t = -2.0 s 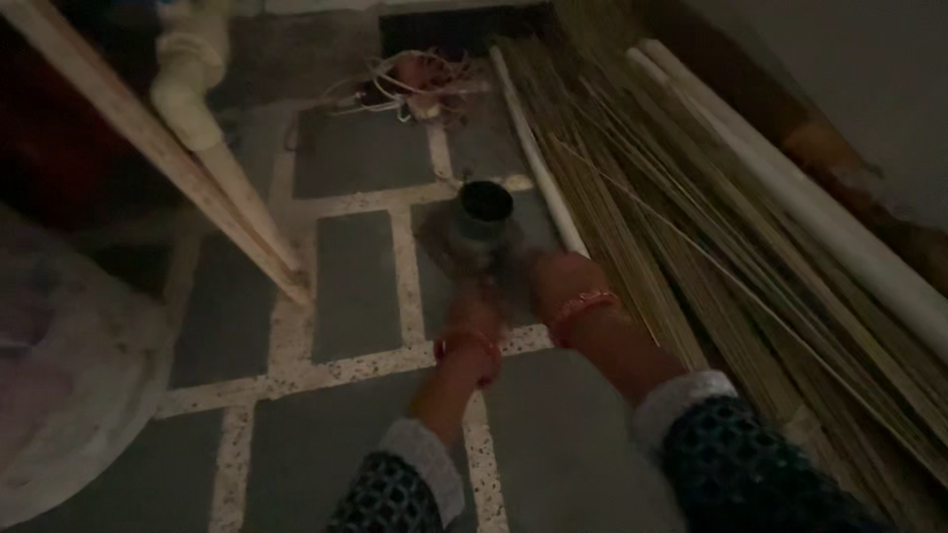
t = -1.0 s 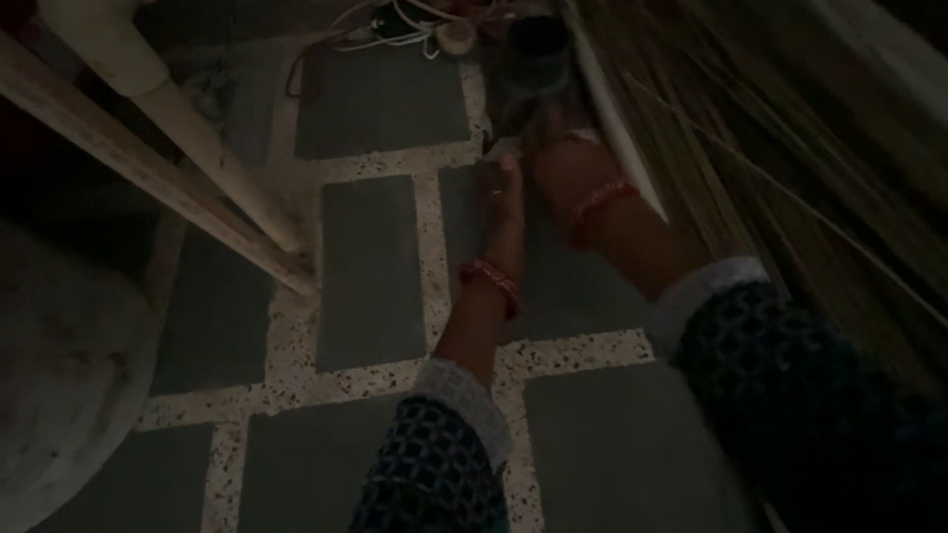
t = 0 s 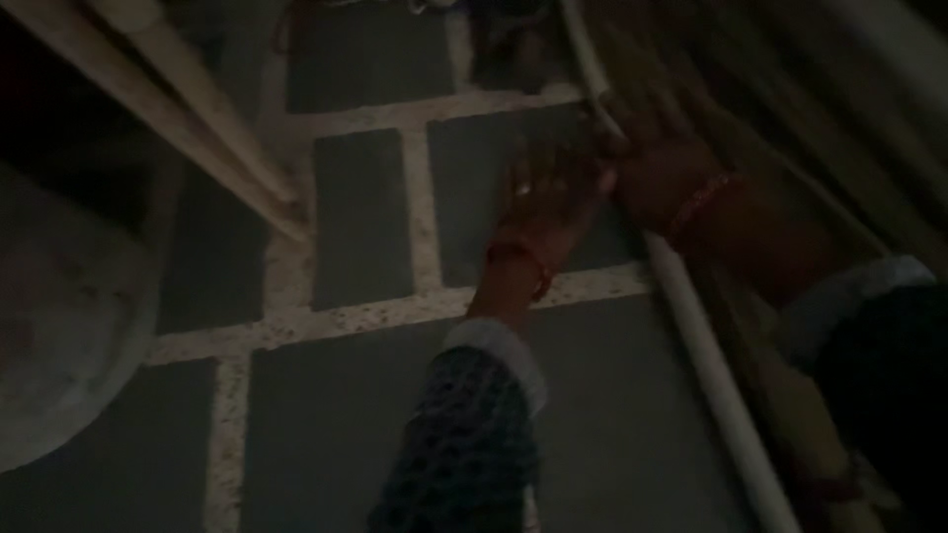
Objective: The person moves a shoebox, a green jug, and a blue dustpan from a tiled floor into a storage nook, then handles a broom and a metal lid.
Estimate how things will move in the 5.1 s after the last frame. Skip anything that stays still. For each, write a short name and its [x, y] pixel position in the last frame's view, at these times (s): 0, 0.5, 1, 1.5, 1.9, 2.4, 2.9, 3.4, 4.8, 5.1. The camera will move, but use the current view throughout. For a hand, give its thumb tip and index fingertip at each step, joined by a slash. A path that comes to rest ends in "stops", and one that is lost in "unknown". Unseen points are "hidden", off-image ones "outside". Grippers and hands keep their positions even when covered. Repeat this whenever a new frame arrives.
left hand: [614, 171]/[580, 145] [796, 211]/[729, 205] outside unknown
right hand: [606, 172]/[567, 133] [804, 206]/[776, 152] outside unknown

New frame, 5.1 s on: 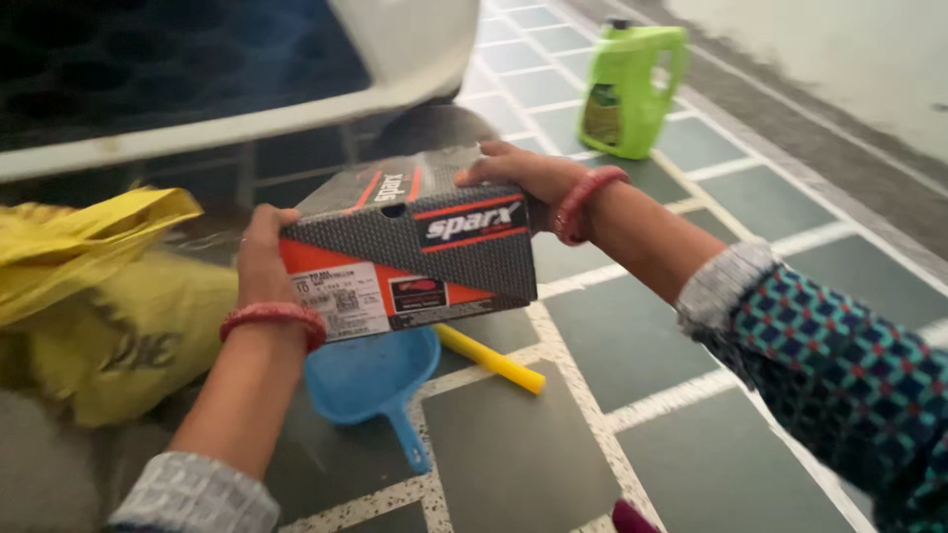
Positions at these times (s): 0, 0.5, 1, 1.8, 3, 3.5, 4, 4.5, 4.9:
black and orange Sparx shoebox: [407, 244] [603, 217] [587, 225] [544, 247] outside outside hidden hidden hidden
left hand: [287, 211]/[300, 211] [499, 174]/[513, 184] [555, 164]/[556, 173] [562, 230]/[566, 245] outside unknown
right hand: [469, 176]/[486, 163] [680, 121]/[674, 146] [721, 131]/[701, 138] [693, 123]/[673, 136] outside/[381, 523] outside unknown

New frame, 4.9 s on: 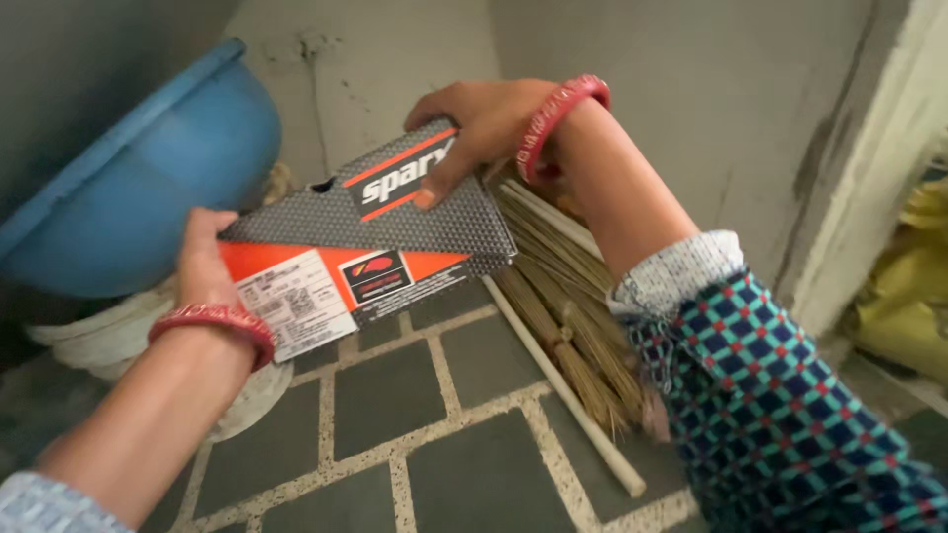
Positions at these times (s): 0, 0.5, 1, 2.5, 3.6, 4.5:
black and orange Sparx shoebox: [367, 244] [366, 207] [393, 226] [302, 224] [360, 156] [377, 180]
left hand: [229, 213]/[257, 224] [246, 164]/[253, 172] [300, 196]/[313, 206] [233, 209]/[235, 217] [297, 131]/[304, 147] [377, 210]/[370, 210]
right hand: [435, 210]/[421, 131] [421, 186]/[424, 119] [431, 214]/[442, 158] [339, 224]/[349, 178] [396, 152]/[404, 114] [408, 205]/[410, 204]

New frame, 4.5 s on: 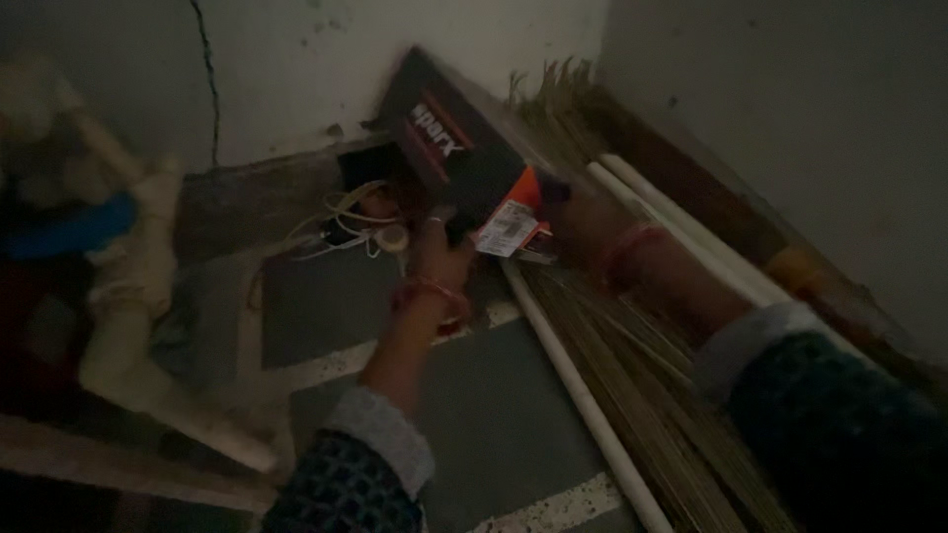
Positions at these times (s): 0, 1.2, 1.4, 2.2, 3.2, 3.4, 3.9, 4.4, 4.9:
black and orange Sparx shoebox: [471, 155] [438, 167] [438, 167] [438, 167] hidden hidden hidden hidden hidden
left hand: [471, 225]/[444, 214] [530, 248]/[559, 181] [639, 273]/[641, 192] outside unknown
right hand: [554, 230]/[546, 219] [565, 272]/[570, 181] [647, 278]/[664, 178] outside unknown

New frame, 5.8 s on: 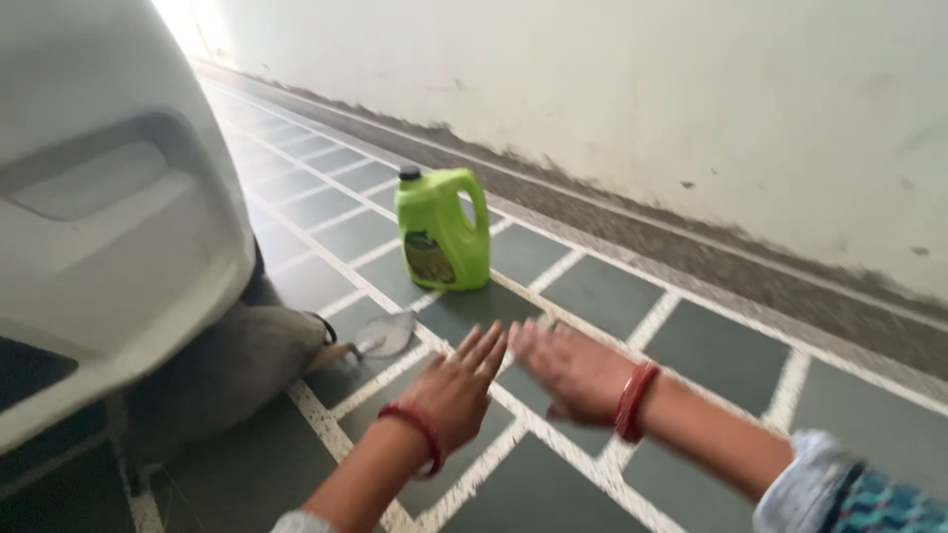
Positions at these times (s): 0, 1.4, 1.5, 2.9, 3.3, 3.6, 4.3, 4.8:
green plastic jug with black cap: [444, 230] [444, 230] [444, 230] [444, 230] [444, 230] [499, 167] [506, 178] [502, 246]
left hand: [477, 392]/[500, 329] [556, 326]/[540, 260] [564, 312]/[552, 246] [474, 265]/[455, 250] [475, 221]/[454, 216] [488, 208]/[455, 207] [445, 193]/[425, 199] [403, 186]/[378, 204]
right hand: [552, 407]/[517, 327] [562, 324]/[547, 261] [579, 307]/[559, 245] [484, 244]/[504, 217] [467, 229]/[489, 198] [464, 226]/[472, 202] [450, 225]/[447, 216] [424, 232]/[416, 234]

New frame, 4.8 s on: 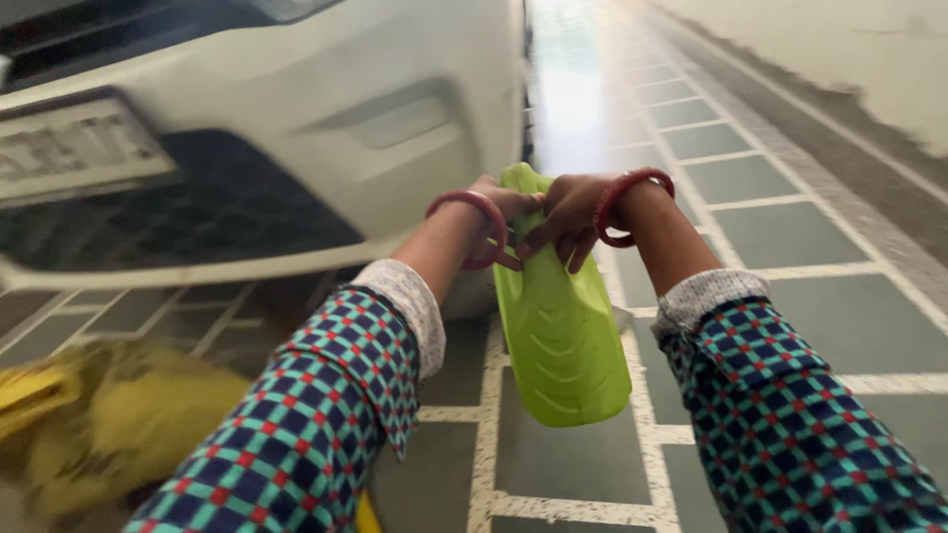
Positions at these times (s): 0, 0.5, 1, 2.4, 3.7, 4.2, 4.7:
green plastic jug with black cap: [557, 299] [281, 370] [190, 457] outside hidden outside outside
left hand: [542, 197]/[526, 208] [221, 263]/[216, 282] [24, 355]/[1, 371] outside unknown
right hand: [527, 251]/[538, 250] [197, 339]/[229, 321] [16, 465]/[85, 419] outside unknown

